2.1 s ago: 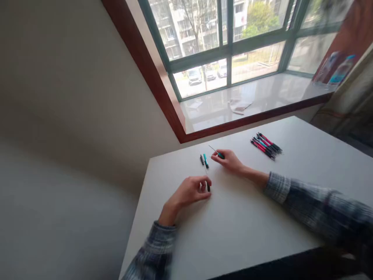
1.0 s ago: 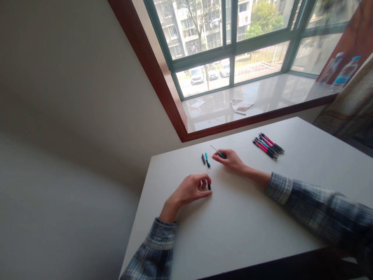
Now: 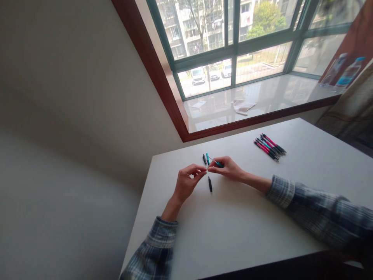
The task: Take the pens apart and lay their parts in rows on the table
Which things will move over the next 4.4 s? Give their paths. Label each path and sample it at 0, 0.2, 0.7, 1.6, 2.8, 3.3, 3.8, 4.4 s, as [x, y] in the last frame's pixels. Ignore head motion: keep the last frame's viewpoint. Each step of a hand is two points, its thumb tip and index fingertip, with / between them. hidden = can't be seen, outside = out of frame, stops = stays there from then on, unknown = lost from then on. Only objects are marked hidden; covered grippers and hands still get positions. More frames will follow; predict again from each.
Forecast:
thin white ink refill: [212, 159] [212, 160] [215, 156] [213, 157] [212, 157] [213, 151] [208, 164] [207, 168]
left hand: [207, 172]/[207, 172] [208, 172]/[206, 170] [202, 174]/[202, 176] [206, 183]/[204, 179] [208, 182]/[207, 181] [208, 181]/[208, 181] [204, 168]/[203, 162] [205, 169]/[203, 169]
right hand: [208, 171]/[211, 172] [207, 172]/[210, 173] [211, 164]/[214, 168] [211, 165]/[214, 169] [211, 166]/[214, 169] [215, 159]/[212, 159] [214, 168]/[208, 170] [211, 170]/[206, 172]

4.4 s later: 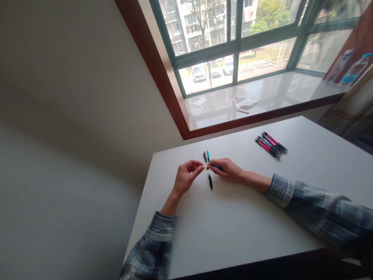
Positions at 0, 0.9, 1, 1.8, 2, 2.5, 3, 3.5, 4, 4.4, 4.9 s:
teal pen barrel: [218, 167] [216, 169] [216, 169] [218, 176] [220, 174] [218, 177] [217, 175] [217, 168] [213, 170] stops
thin white ink refill: [207, 166] [212, 180] [213, 180] [214, 184] [217, 186] [214, 187] [213, 188] stops
left hand: [205, 167]/[203, 167] [205, 169]/[203, 171] [205, 169]/[204, 168] [203, 171]/[205, 168] [202, 171]/[204, 168] [203, 176]/[206, 168] [205, 175]/[207, 169] [206, 172]/[207, 168] [211, 172]/[210, 167] stops
right hand: [211, 168]/[207, 170] [207, 177]/[206, 175] [208, 175]/[207, 173] [215, 180]/[213, 176] [220, 182]/[220, 181] [216, 186]/[217, 184] [215, 183]/[214, 182] [215, 175]/[211, 169] [211, 177]/[208, 171] stops

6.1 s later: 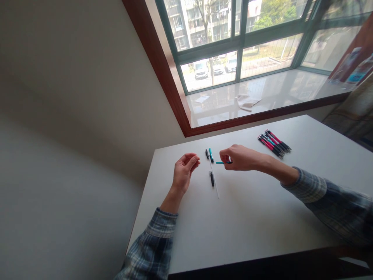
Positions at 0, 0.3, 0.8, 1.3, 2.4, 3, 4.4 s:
teal pen barrel: [223, 163] [226, 173] [225, 178] [221, 182] stops
left hand: [198, 157]/[196, 156] [199, 155]/[197, 154] [200, 156]/[198, 155] [200, 155]/[198, 154] [211, 163]/[208, 163] [204, 157]/[205, 160] [206, 160]/[206, 163]
right hand: [228, 165]/[226, 165] [227, 179]/[225, 178] [227, 172]/[221, 173] [223, 176]/[220, 179] [211, 162]/[211, 163] [216, 169]/[216, 170] [218, 174]/[216, 173]

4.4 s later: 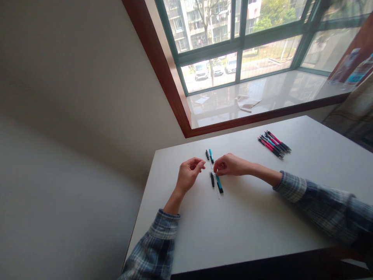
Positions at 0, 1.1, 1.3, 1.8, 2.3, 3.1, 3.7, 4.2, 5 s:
left hand: [206, 161]/[206, 164] [207, 173]/[206, 174] [208, 173]/[206, 174] [208, 173]/[207, 174] [208, 173]/[207, 174] [208, 175]/[208, 174] [209, 176]/[208, 177] [210, 176]/[209, 177] [213, 179]/[209, 176]
right hand: [217, 174]/[216, 174] [216, 172]/[215, 170] [216, 168]/[214, 168] [214, 174]/[214, 173] [216, 171]/[215, 174] [217, 171]/[212, 173] [220, 174]/[217, 172] [220, 176]/[218, 172] [223, 188]/[221, 178]

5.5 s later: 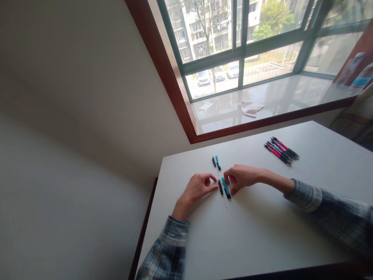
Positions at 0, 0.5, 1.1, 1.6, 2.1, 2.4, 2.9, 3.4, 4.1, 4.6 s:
red pen with black grip: [286, 148] [286, 148] [286, 148] [282, 145] [283, 144] [285, 144] [286, 139] [247, 162] [243, 167] [242, 170]
clear pen with black grip: [284, 149] [284, 149] [284, 149] [284, 149] [284, 149] [284, 149] [289, 144] [289, 141] stops
left hand: [219, 187]/[217, 184] [214, 184]/[213, 180] [211, 171]/[211, 164] [207, 169]/[207, 165] [208, 170]/[209, 169] [208, 170]/[209, 167] [211, 171]/[210, 170] [228, 172]/[224, 169] [225, 174]/[226, 176] [227, 175]/[228, 176]
right hand: [233, 197]/[229, 187] [228, 192]/[225, 183] [288, 137]/[288, 138] [284, 142]/[285, 143] [284, 143]/[285, 144] [286, 142]/[288, 144] [286, 134]/[283, 131] [249, 160]/[250, 158] [246, 167]/[251, 169] [246, 167]/[248, 172]

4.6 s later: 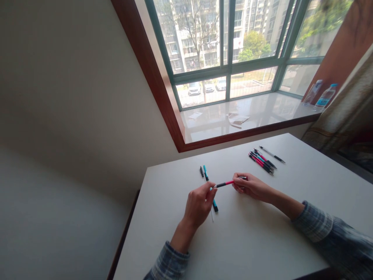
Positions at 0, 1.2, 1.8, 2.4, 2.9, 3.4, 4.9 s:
red pen with black grip: [231, 182] [231, 193] [229, 198] [229, 197] [240, 187] [240, 189] [215, 157]
left hand: [216, 189]/[216, 190] [215, 188]/[208, 203] [220, 191]/[212, 207] [221, 192]/[220, 207] [221, 191]/[214, 204] [231, 203]/[226, 205] [207, 186]/[201, 198]
right hand: [234, 179]/[237, 185] [231, 192]/[234, 195] [230, 200]/[231, 204] [229, 196]/[231, 202] [230, 197]/[229, 194] [231, 202]/[232, 200] [211, 163]/[211, 163]

